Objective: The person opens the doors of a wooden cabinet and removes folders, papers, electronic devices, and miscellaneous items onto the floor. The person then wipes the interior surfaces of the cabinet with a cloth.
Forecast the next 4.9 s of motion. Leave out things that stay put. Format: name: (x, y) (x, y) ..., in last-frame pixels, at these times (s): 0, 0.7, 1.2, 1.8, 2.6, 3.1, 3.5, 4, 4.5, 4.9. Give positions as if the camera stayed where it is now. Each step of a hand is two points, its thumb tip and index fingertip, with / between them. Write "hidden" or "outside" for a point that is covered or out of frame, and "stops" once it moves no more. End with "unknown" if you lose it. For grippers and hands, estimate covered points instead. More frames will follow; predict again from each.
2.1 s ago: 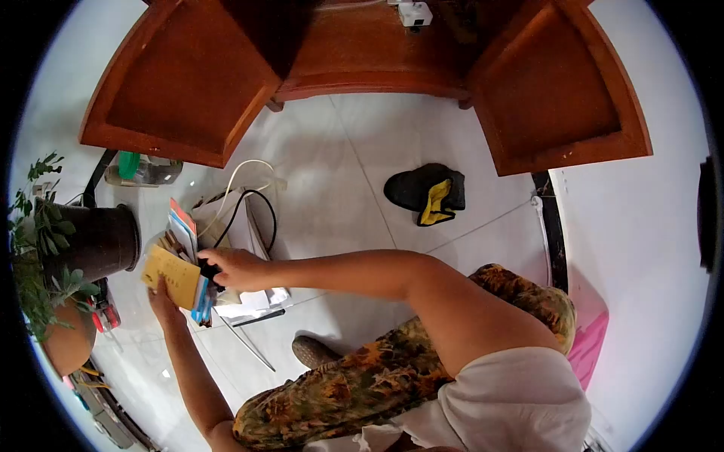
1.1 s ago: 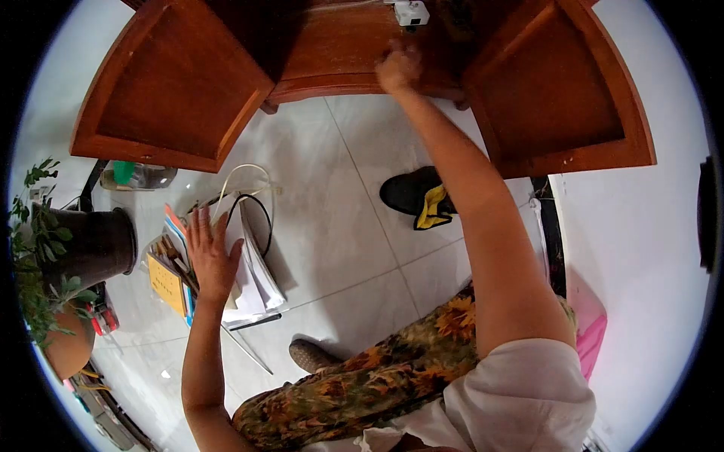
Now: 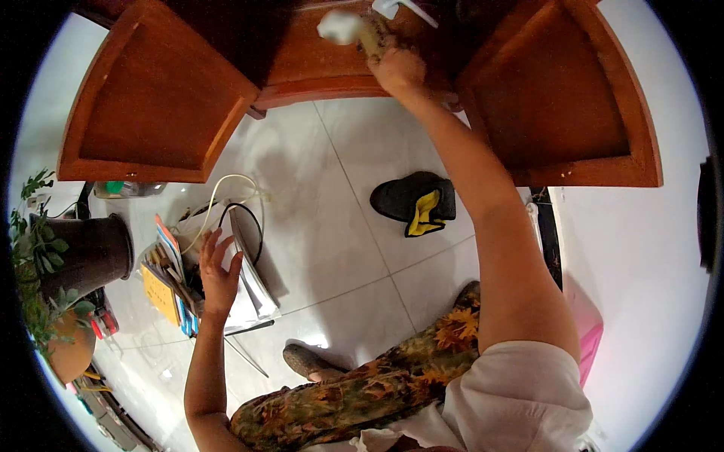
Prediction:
long cardboard box with black writing: (371, 40) (200, 202) (187, 271) (129, 284) (190, 258) (231, 256) (237, 261) (225, 265) stops
white plug-in timer: (338, 27) (313, 37) stops
left hand: (237, 255)/(231, 240) (206, 280)/(203, 264) (169, 281)/(164, 259) (133, 312)/(126, 307) (188, 297)/(183, 290) (234, 295)/(230, 288) (238, 297)/(236, 292) (237, 284)/(233, 279) (253, 276)/(256, 275) (255, 282)/(258, 280)
right hand: (369, 63)/(387, 48) (244, 182)/(235, 174) (224, 261)/(191, 244) (230, 232)/(213, 207) (211, 279)/(205, 254) (241, 278)/(242, 256) (244, 283)/(248, 255) (243, 217)/(241, 204) (402, 32)/(427, 12) (402, 42)/(410, 28)

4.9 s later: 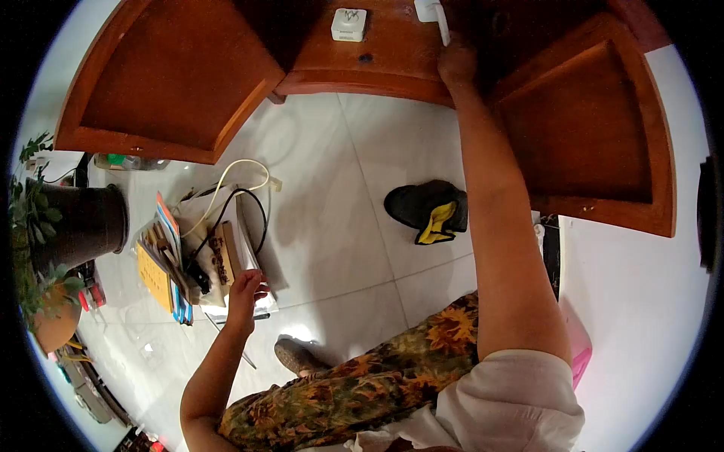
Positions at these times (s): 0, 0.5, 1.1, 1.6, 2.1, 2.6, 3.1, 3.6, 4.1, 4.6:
white bracket with square base: (434, 12) (327, 44) (198, 257) (187, 263) (181, 251) (143, 198) hidden hidden hidden hidden
white plug-in timer: (348, 25) (348, 25) (348, 25) (348, 25) (348, 25) (348, 25) (348, 25) (346, 25) (353, 41) (318, 62)
left hand: (257, 276)/(260, 274) (243, 271)/(249, 268) (177, 278)/(181, 269) (164, 278)/(170, 271) (176, 277)/(193, 258) (137, 227)/(147, 224) (171, 169)/(166, 170) (244, 261)/(246, 247) (231, 260)/(237, 253) (226, 265)/(232, 257)
right hand: (441, 46)/(450, 33) (352, 92)/(336, 100) (249, 247)/(242, 239) (232, 256)/(229, 247) (220, 257)/(213, 261) (222, 278)/(212, 268) (276, 188)/(269, 182) (346, 39)/(346, 14) (357, 37)/(348, 27) (338, 59)/(331, 51)

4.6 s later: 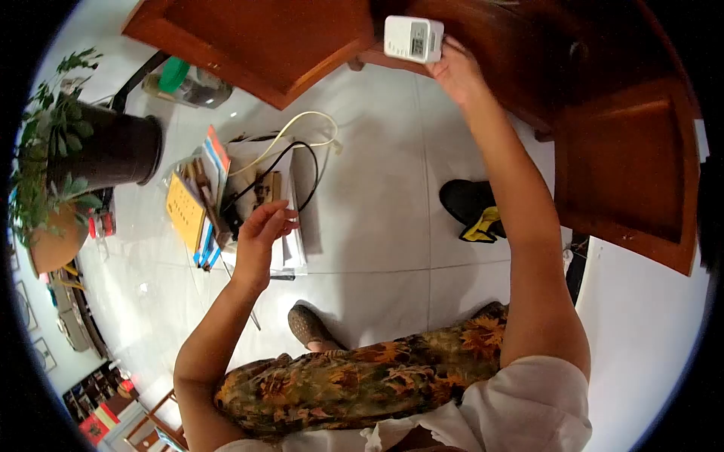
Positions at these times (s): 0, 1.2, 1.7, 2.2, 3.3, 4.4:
white plug-in timer: (413, 40) (175, 213) hidden hidden (215, 190) (215, 190)
left hand: (281, 212)/(287, 206) (179, 218)/(165, 210) (189, 201)/(182, 171) (225, 202)/(235, 165) (366, 191)/(367, 148) (380, 183)/(370, 142)
right hand: (438, 42)/(431, 33) (305, 177)/(298, 180) (306, 184)/(298, 189) (312, 191)/(305, 194) (492, 54)/(499, 37) (408, 93)/(404, 87)

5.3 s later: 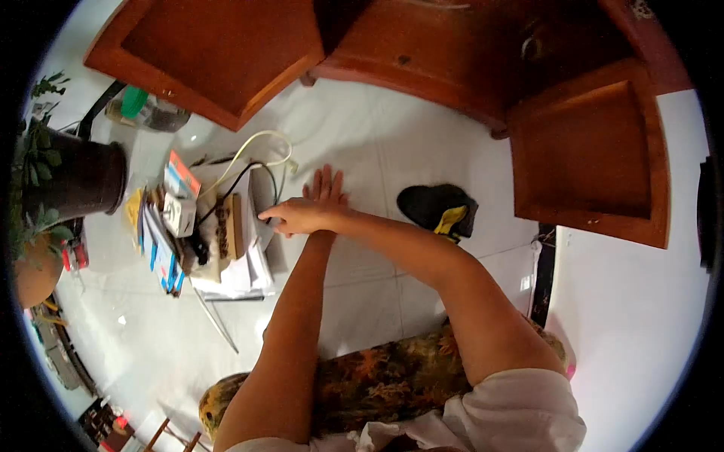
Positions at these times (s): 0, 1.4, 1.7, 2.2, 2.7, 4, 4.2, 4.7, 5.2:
thin translucent plastic strip: (441, 5) (392, 31) (369, 69) (327, 148) (290, 230) stops
roll of tape: (531, 49) (531, 49) (531, 49) (531, 49) (529, 46) (285, 297) stops
dark gray and yellow cloth: (438, 210) (438, 210) (438, 210) (438, 210) (438, 210) (439, 205) (438, 212) (465, 77) (434, 65)
right hand: (278, 229)/(262, 218) (402, 46)/(408, 49) (325, 184)/(323, 185) (279, 217)/(289, 215) (513, 61)/(518, 63) (416, 217)/(409, 199) (433, 226)/(418, 210) (476, 50)/(485, 32) (417, 62)/(440, 42)

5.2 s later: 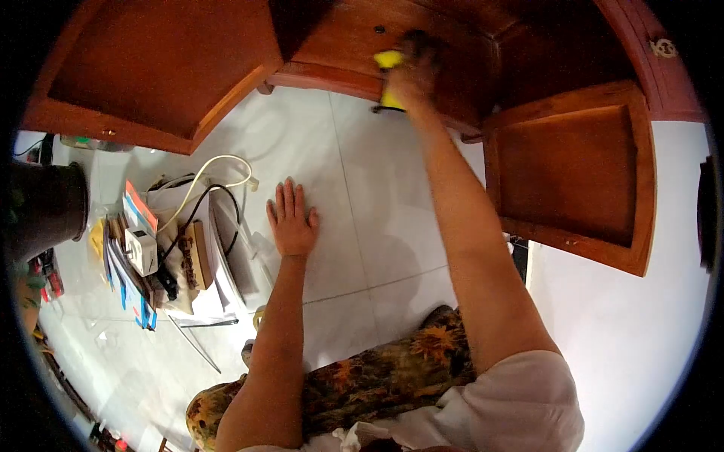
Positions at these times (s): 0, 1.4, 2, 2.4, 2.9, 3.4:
dark gray and yellow cloth: (404, 68) (413, 44) (451, 93) (398, 57) (402, 62) (315, 49)
right hand: (386, 66)/(412, 44) (421, 37)/(426, 25) (451, 92)/(461, 90) (441, 49)/(425, 51) (372, 76)/(378, 52) (326, 66)/(311, 45)

